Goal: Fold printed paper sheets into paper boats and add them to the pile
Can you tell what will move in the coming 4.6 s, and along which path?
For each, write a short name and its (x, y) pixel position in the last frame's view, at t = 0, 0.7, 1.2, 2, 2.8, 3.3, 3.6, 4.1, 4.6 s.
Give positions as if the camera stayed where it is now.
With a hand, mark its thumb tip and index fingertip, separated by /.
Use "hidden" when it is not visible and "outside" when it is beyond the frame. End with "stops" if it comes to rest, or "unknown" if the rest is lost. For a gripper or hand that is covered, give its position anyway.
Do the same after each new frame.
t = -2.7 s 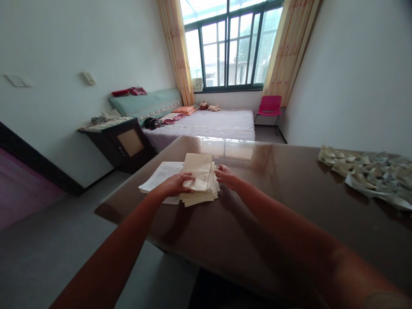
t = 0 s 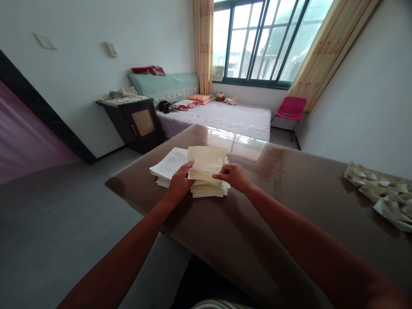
single creased cream paper sheet: (206, 163) (270, 198) (268, 191) (264, 193) (268, 189) stops
left hand: (196, 176)/(196, 162) (254, 206)/(265, 198) (257, 194)/(257, 188) (255, 193)/(256, 192) (268, 213)/(274, 206) (261, 204)/(260, 202) (259, 202)/(256, 199) (260, 199)/(265, 197) (260, 199)/(262, 199)
right hand: (214, 175)/(221, 177) (290, 222)/(291, 225) (280, 196)/(276, 199) (278, 194)/(275, 194) (276, 200)/(269, 199) (283, 206)/(278, 206) (284, 206)/(280, 205) (275, 210)/(272, 206) (282, 196)/(275, 198)

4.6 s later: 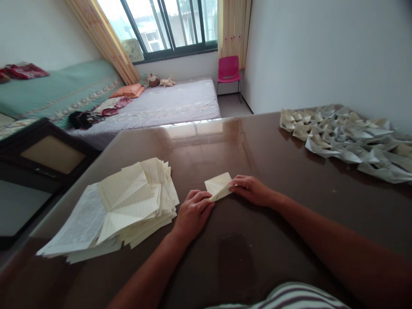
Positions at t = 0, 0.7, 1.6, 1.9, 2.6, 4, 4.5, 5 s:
single creased cream paper sheet: (219, 186) (218, 186) (217, 186) (217, 186) (218, 184) (208, 174) (207, 180) (206, 179)
left hand: (212, 204)/(216, 201) (209, 199)/(215, 191) (212, 201)/(215, 193) (215, 203)/(218, 193) (215, 206)/(219, 195) (200, 197)/(202, 188) (203, 198)/(207, 190) (203, 200)/(208, 193)
right hand: (231, 189)/(228, 191) (224, 178)/(231, 182) (223, 178)/(227, 180) (222, 178)/(227, 180) (220, 229)/(213, 194) (215, 183)/(213, 185) (223, 194)/(218, 196) (217, 186)/(221, 190)

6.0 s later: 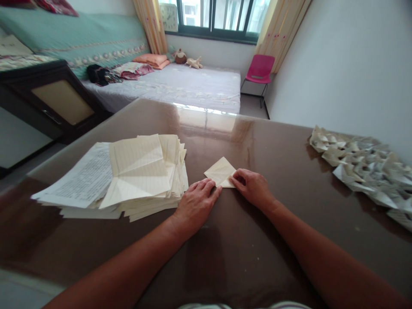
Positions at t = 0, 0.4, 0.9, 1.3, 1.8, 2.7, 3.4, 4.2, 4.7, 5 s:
left hand: (216, 199)/(222, 189) (216, 199)/(222, 189) (221, 198)/(228, 187) (221, 198)/(229, 188) (220, 198)/(228, 187) (225, 199)/(232, 191) (227, 194)/(226, 195) (221, 186)/(221, 183) stops
right hand: (232, 179)/(235, 182) (232, 178)/(235, 181) (232, 178)/(234, 178) (237, 196)/(228, 188) (249, 199)/(240, 187) (241, 181)/(235, 180) (238, 195)/(234, 190) (235, 186)/(236, 188) stops

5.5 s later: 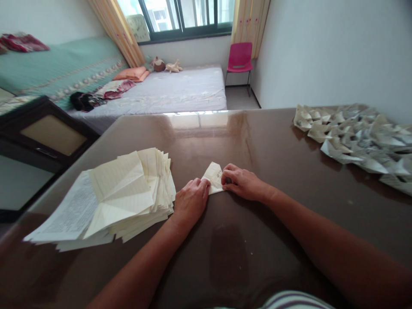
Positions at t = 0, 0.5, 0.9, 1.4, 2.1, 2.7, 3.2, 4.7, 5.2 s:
single creased cream paper sheet: (214, 178) (214, 176) (215, 176) (214, 177) (221, 185) (223, 191) stops
left hand: (208, 188)/(207, 189) (215, 197)/(222, 187) (212, 197)/(219, 186) (209, 192)/(213, 184) (200, 190)/(215, 177) (216, 201)/(219, 188) (217, 201)/(216, 197) (211, 196)/(217, 195) (212, 189)/(208, 194)
right hand: (224, 187)/(224, 185) (228, 180)/(226, 183) (233, 187)/(224, 191) (227, 196)/(222, 187) (228, 175)/(225, 177) (228, 189)/(222, 187) (229, 205)/(222, 188) (236, 202)/(228, 191) (230, 187)/(233, 190)

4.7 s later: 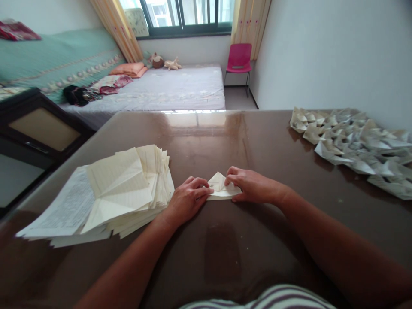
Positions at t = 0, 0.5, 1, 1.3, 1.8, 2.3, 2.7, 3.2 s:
left hand: (210, 194)/(215, 193) (210, 186)/(206, 191) (209, 184)/(201, 188) (212, 189)/(214, 183) (216, 199)/(222, 191) (215, 199)/(223, 191) (213, 198)/(220, 190) (220, 201)/(223, 192)
right hand: (234, 199)/(226, 189) (227, 185)/(230, 188) (227, 185)/(233, 185) (227, 185)/(233, 185) (227, 186)/(221, 181) (234, 204)/(227, 188) (240, 202)/(234, 191) (236, 191)/(238, 188)

